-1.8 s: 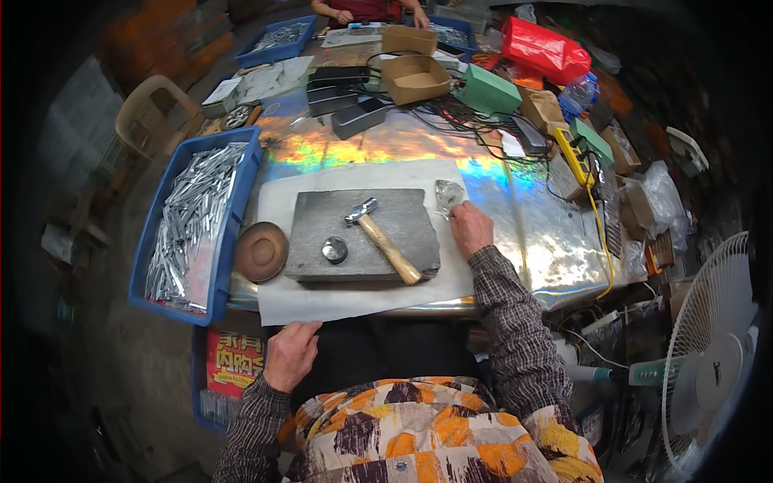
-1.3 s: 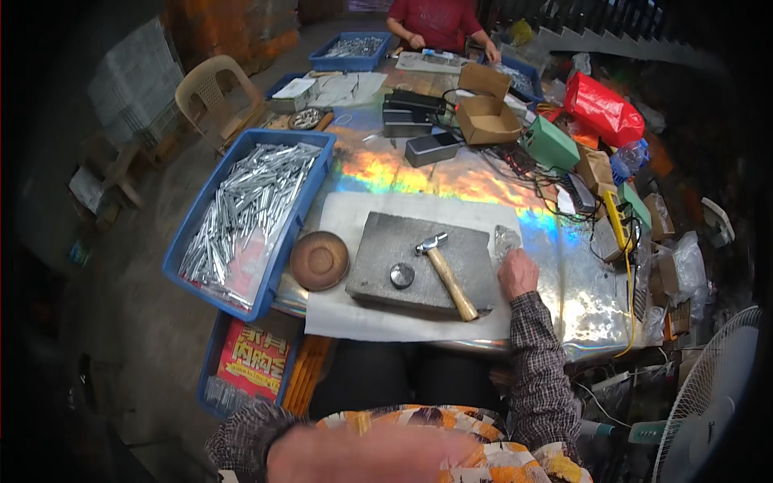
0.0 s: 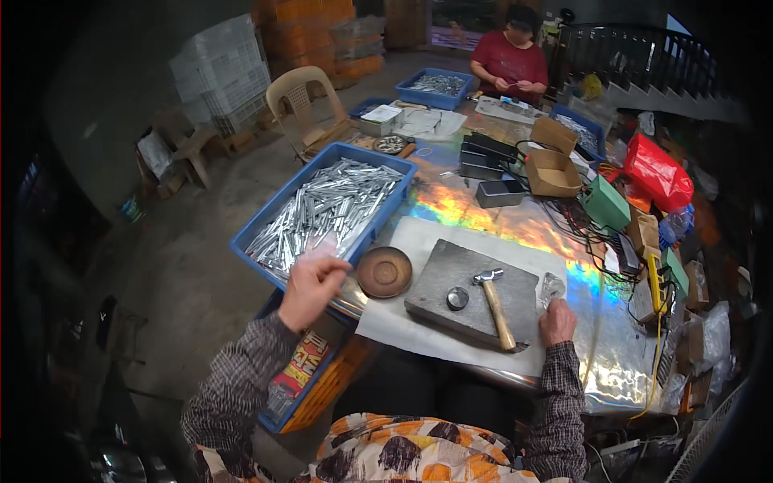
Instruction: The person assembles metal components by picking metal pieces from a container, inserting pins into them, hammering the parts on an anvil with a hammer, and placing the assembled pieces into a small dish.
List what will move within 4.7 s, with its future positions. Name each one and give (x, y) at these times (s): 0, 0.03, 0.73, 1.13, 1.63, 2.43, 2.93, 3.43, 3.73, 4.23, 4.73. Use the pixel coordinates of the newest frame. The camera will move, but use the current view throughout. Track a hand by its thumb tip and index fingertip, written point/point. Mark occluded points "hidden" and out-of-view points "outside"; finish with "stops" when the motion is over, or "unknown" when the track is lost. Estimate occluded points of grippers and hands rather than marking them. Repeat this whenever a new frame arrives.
slim silver metal piece: hidden hidden hidden hidden (362, 235) (484, 319) (450, 334) (450, 337) (448, 337) (453, 341) (438, 332)
left hand: (344, 283)/(349, 275) (328, 266)/(333, 259) (332, 218)/(332, 218) (329, 219)/(327, 220) (356, 248)/(354, 243) (471, 334)/(472, 321) (469, 340)/(470, 329) (463, 342)/(467, 331) (463, 342)/(465, 330) (466, 344)/(465, 333) (454, 336)/(454, 325)
right hand: (549, 310)/(550, 310) (549, 309)/(550, 310) (552, 317)/(552, 312) (552, 317)/(552, 312) (548, 318)/(549, 315) (516, 348)/(513, 345) (489, 358)/(489, 354) (483, 359)/(483, 356) (482, 359)/(481, 358) (479, 356)/(478, 355) (467, 348)/(471, 343)

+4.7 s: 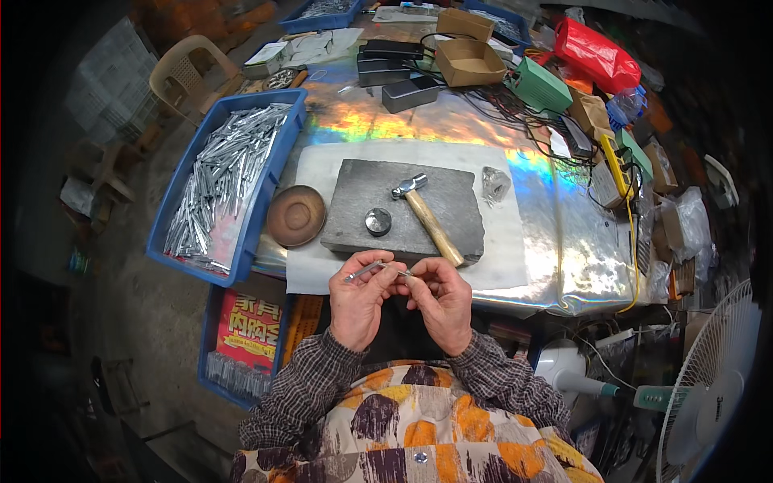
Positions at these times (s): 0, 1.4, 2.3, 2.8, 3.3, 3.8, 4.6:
ball-peen hammer with wooden handle: (426, 217) (426, 217) (426, 217) (426, 217) (426, 217) (455, 216) (468, 232)
small round metal anvil: (378, 221) (378, 222) (414, 229) stops
slim silver metal piece: (371, 267) (324, 233) (385, 223) (407, 233) (414, 230) (421, 240) (427, 235)
left hand: (390, 267)/(387, 253) (340, 227)/(339, 215) (399, 217)/(399, 207) (400, 223)/(407, 207) (403, 226)/(408, 207) (407, 228)/(408, 220) (408, 225)/(409, 218)
right hand: (410, 277)/(413, 270) (382, 240)/(385, 207) (437, 258)/(443, 235) (440, 256)/(446, 235) (417, 255)/(413, 235) (469, 265)/(475, 230) (491, 274)/(500, 248)

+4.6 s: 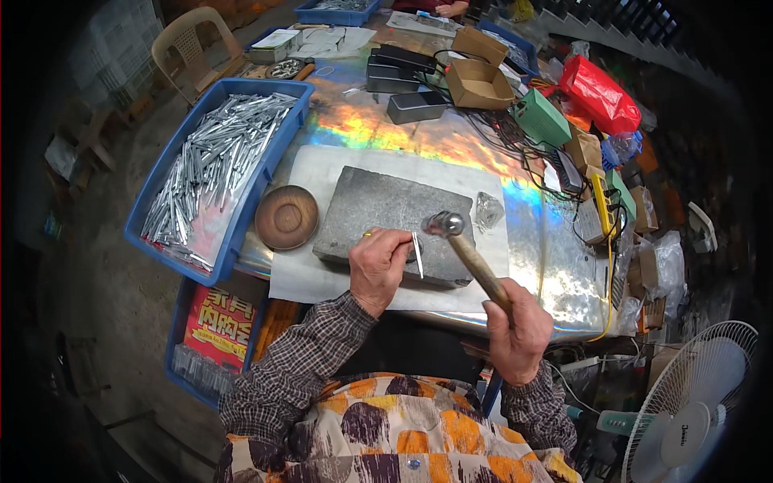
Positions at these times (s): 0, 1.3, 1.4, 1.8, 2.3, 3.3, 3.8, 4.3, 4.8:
ball-peen hammer with wooden handle: (475, 263) (461, 238) (457, 238) (454, 245) stops
slim silver metal piece: (418, 254) (374, 232) (370, 232) (395, 288) (390, 301) (288, 217) stops
slim silver metal piece: hidden hidden hidden hidden hidden hidden hidden (216, 174) (327, 212)
left hand: (405, 242)/(407, 236) (385, 226)/(383, 230) (380, 228)/(378, 231) (390, 282)/(390, 271) (376, 309)/(382, 299) (241, 180)/(246, 179) (226, 186)/(225, 186) (224, 172)/(224, 165) (340, 218)/(342, 211)
right hand: (486, 303)/(499, 280) (472, 271)/(481, 251) (468, 271)/(477, 250) (405, 308)/(406, 279) (405, 294)/(400, 301) (435, 299)/(430, 296) (444, 299)/(440, 294) (508, 251)/(508, 248) (492, 239)/(492, 237)

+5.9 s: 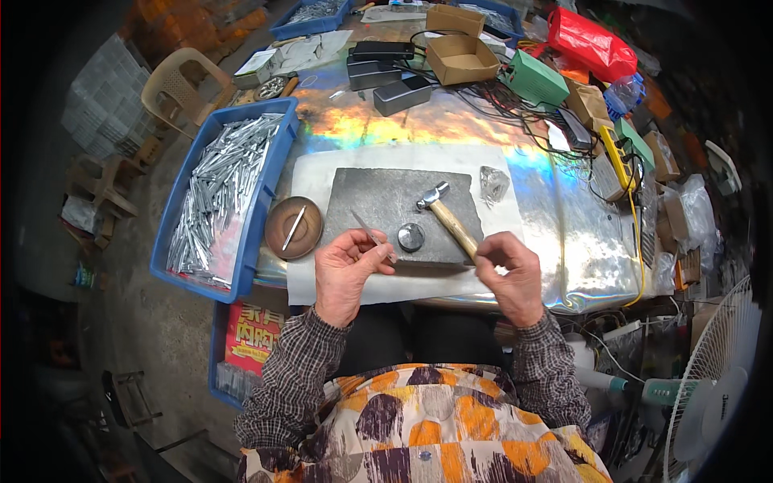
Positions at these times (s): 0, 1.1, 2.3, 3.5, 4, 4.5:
slim silver metal piece: (370, 233) (388, 272) (393, 273) (394, 219) (403, 228) (413, 237)
left hand: (384, 247)/(382, 239) (397, 281)/(399, 271) (399, 279)/(399, 269) (401, 228)/(400, 224) (403, 235)/(403, 222) (404, 234)/(406, 222)
right hand: (479, 259)/(480, 252) (429, 298)/(432, 297) (431, 287)/(432, 288) (449, 270)/(453, 266) (402, 230)/(404, 220) (414, 267)/(413, 252)

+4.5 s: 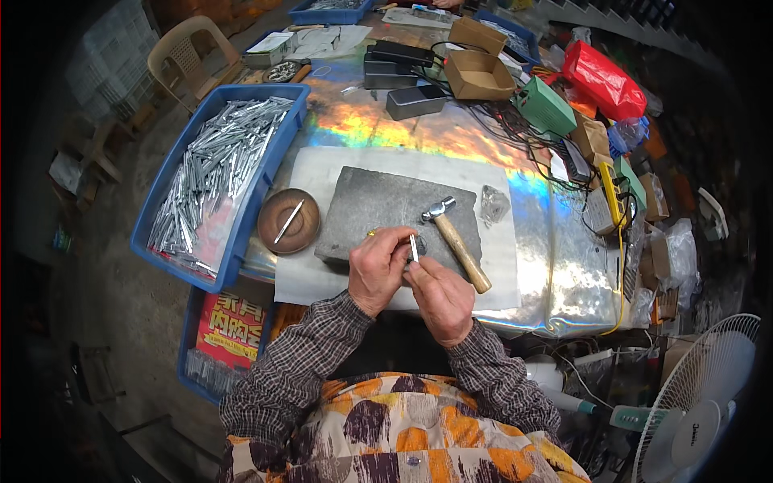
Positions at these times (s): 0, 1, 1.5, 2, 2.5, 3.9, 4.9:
ball-peen hammer with wooden handle: (455, 243) (484, 271) (556, 290) (485, 249) (454, 236) (453, 244) (453, 244)
slim silver metal piece: (414, 249) (419, 254) (424, 255) (402, 227) (349, 242) (314, 229) (291, 224)
left hand: (405, 244)/(409, 232) (409, 243)/(408, 238) (410, 243)/(410, 239) (405, 220)/(405, 220) (362, 233)/(363, 236) (301, 243)/(299, 238) (221, 186)/(221, 189)
right hand: (412, 279)/(415, 264) (482, 307)/(493, 292) (527, 318)/(532, 303) (489, 285)/(496, 275) (465, 269)/(475, 247) (411, 299)/(407, 283) (431, 304)/(425, 300)

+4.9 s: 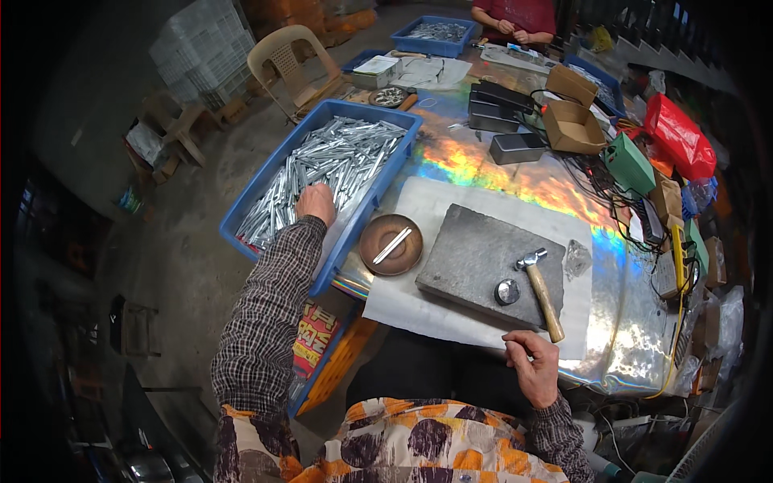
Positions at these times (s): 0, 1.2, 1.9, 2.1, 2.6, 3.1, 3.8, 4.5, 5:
slim silver metal piece: hidden (451, 256) (469, 267) (479, 266) (488, 286) (490, 306) (489, 310) (482, 280) (494, 268)
left hand: (325, 194)/(324, 197) (441, 254)/(442, 247) (466, 273)/(469, 264) (470, 273)/(473, 264) (496, 299)/(497, 291) (496, 314)/(497, 306) (496, 317)/(498, 306) (491, 286)/(492, 278) (499, 275)/(498, 273)
right hand: (511, 344)/(506, 340) (567, 282)/(568, 277) (567, 277)/(568, 275) (576, 286)/(576, 284) (548, 323)/(547, 318) (514, 340)/(514, 336) (517, 335)/(516, 334) (529, 326)/(535, 323) (543, 323)/(547, 322)

